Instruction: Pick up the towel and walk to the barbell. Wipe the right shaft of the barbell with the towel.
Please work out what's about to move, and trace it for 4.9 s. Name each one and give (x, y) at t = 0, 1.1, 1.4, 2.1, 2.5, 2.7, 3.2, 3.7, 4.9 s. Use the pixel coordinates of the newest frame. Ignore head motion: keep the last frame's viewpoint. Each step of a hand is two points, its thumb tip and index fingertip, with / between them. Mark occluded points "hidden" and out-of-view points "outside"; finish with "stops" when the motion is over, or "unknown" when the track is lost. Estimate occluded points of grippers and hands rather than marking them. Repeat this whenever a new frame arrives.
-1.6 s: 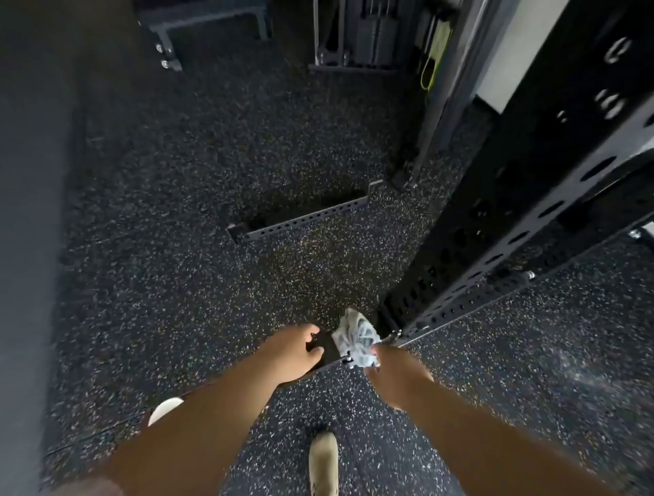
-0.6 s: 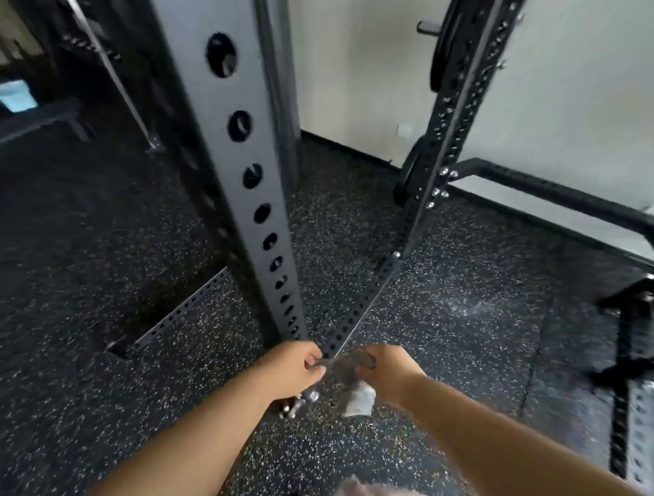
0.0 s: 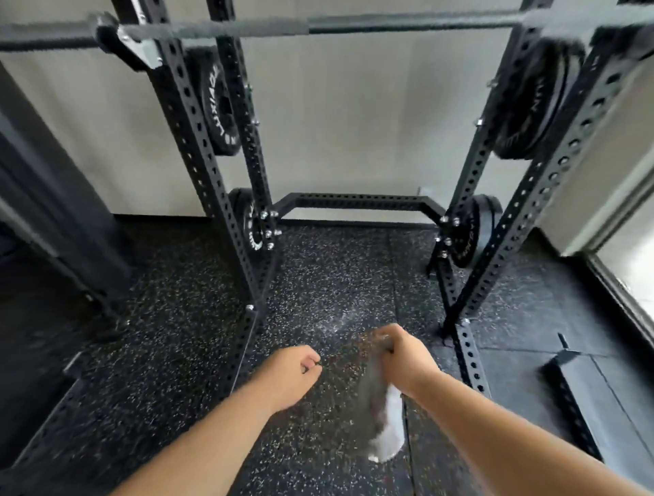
gray towel: (382, 404) (533, 183) (592, 143) outside outside outside outside outside outside
left hand: (319, 366)/(319, 363) (512, 142)/(517, 137) (583, 100)/(593, 87) outside outside outside outside outside outside
right hand: (381, 343)/(375, 340) (571, 139)/(565, 138) outside/(646, 84) outside outside outside outside outside outside

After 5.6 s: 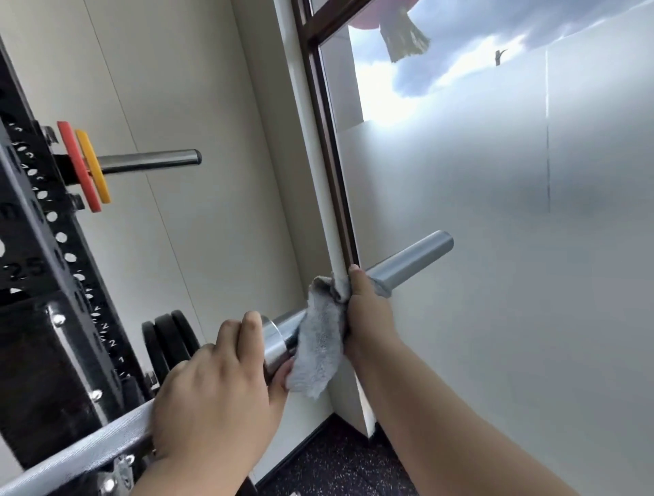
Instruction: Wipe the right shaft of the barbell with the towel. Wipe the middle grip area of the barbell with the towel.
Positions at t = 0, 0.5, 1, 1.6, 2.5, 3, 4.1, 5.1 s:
gray towel: (322, 335) (293, 359) (309, 382) (362, 308) (401, 302) (423, 281) (287, 355) (213, 419)
left hand: (284, 379)/(242, 330) (282, 361)/(240, 327) (286, 346)/(244, 334) (286, 346)/(244, 336) (281, 338)/(246, 353) (283, 340)/(248, 354) (286, 414)/(245, 347) outside
right hand: (347, 267)/(336, 281) (285, 300)/(272, 320) (311, 294)/(276, 312) (320, 302)/(347, 271) (374, 270)/(373, 269) (407, 255)/(402, 257) (251, 319)/(242, 322) (98, 442)/(148, 405)

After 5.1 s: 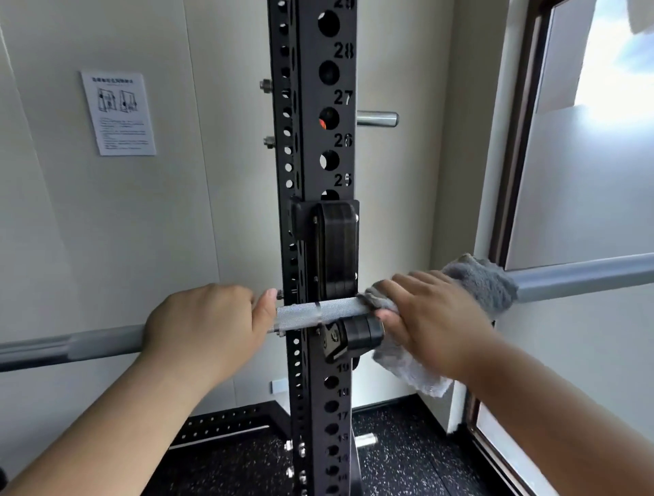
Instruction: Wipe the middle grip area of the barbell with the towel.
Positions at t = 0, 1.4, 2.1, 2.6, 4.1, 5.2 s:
gray towel: (439, 322) (416, 356) (364, 354) (370, 390) (211, 348) (50, 358)
left hand: (268, 288)/(240, 317) (266, 289)/(238, 322) (201, 314)/(152, 349) (197, 313)/(155, 349) (38, 320)/(23, 360) outside
right hand: (374, 301)/(382, 297) (366, 288)/(403, 309) (366, 279)/(369, 310) (337, 311)/(343, 318) (205, 307)/(240, 318) (69, 307)/(90, 344)

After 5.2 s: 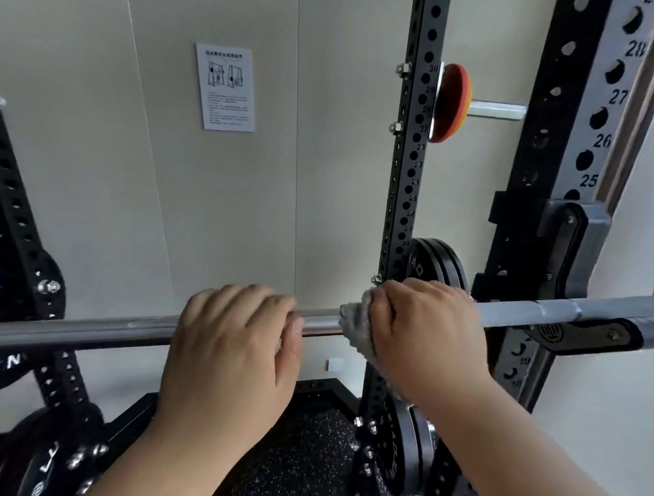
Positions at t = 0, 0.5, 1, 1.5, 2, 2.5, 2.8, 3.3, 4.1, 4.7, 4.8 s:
gray towel: (362, 327) (242, 338) (168, 342) (160, 330) (229, 329) (224, 332) (234, 334) (83, 344) outside outside outside
left hand: (288, 317)/(283, 312) (94, 305)/(94, 320) (95, 315)/(92, 338) (87, 317)/(85, 342) (84, 314)/(81, 348) (105, 298)/(79, 346) (42, 324)/(51, 343) outside outside outside outside
right hand: (383, 284)/(390, 318) (260, 292)/(283, 329) (182, 305)/(208, 310) (149, 337)/(191, 325) (265, 328)/(263, 324) (255, 334)/(253, 328) (239, 337)/(250, 323) (111, 353)/(99, 333) outside outside outside

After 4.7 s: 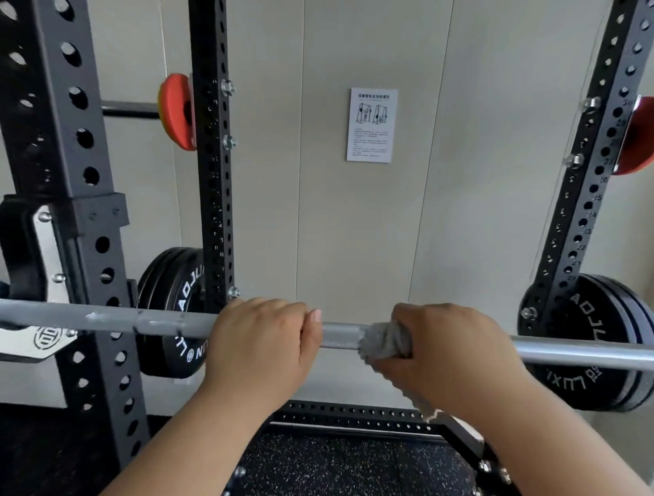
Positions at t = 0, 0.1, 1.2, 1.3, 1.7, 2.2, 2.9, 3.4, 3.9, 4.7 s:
gray towel: (386, 348) (376, 343) (249, 336) (257, 339) (215, 337) (204, 349) (195, 359) (212, 361) (229, 327) (53, 357)
left hand: (310, 304)/(293, 339) (311, 303)/(296, 337) (192, 308)/(174, 330) (192, 308)/(172, 332) (186, 313)/(185, 326) (131, 300)/(133, 322) (124, 296)/(128, 323) (123, 298)/(136, 324) (74, 295)/(84, 305) outside
right hand: (373, 349)/(411, 339) (361, 338)/(396, 331) (264, 330)/(253, 317) (267, 349)/(254, 329) (212, 353)/(226, 337) (166, 344)/(222, 321) (131, 302)/(204, 316) (181, 331)/(227, 323) (90, 318)/(134, 323) (18, 279)/(83, 311)

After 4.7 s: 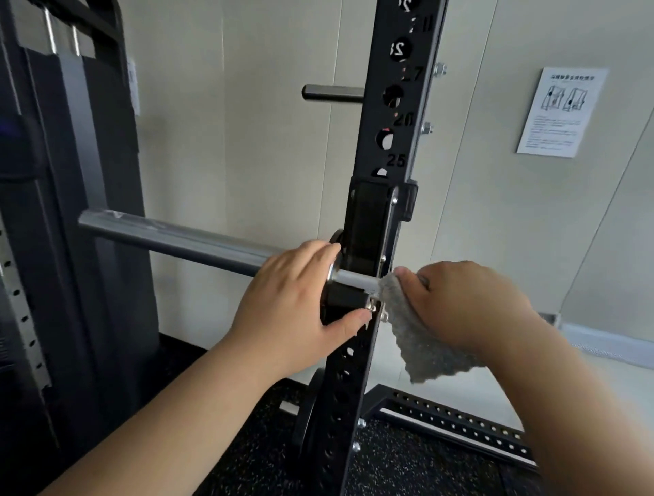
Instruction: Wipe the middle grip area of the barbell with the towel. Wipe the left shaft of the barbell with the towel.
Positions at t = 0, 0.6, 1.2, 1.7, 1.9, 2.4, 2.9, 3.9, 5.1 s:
gray towel: (421, 337) (384, 320) (393, 301) (369, 310) (340, 292) (274, 252) (263, 270) (251, 266) (142, 238)
left hand: (365, 305)/(336, 249) (359, 319)/(330, 255) (330, 306)/(306, 247) (255, 289)/(240, 232) (253, 286)/(242, 233) (247, 288)/(240, 237) (249, 279)/(248, 233) (240, 269)/(240, 234) (80, 233)/(95, 204)
right hand: (398, 260)/(425, 296) (335, 261)/(380, 284) (371, 260)/(399, 277) (276, 259)/(296, 250) (252, 222)/(286, 246) (261, 251)/(268, 241) (250, 284)/(268, 253) (242, 267)/(268, 270) (119, 245)/(160, 227)

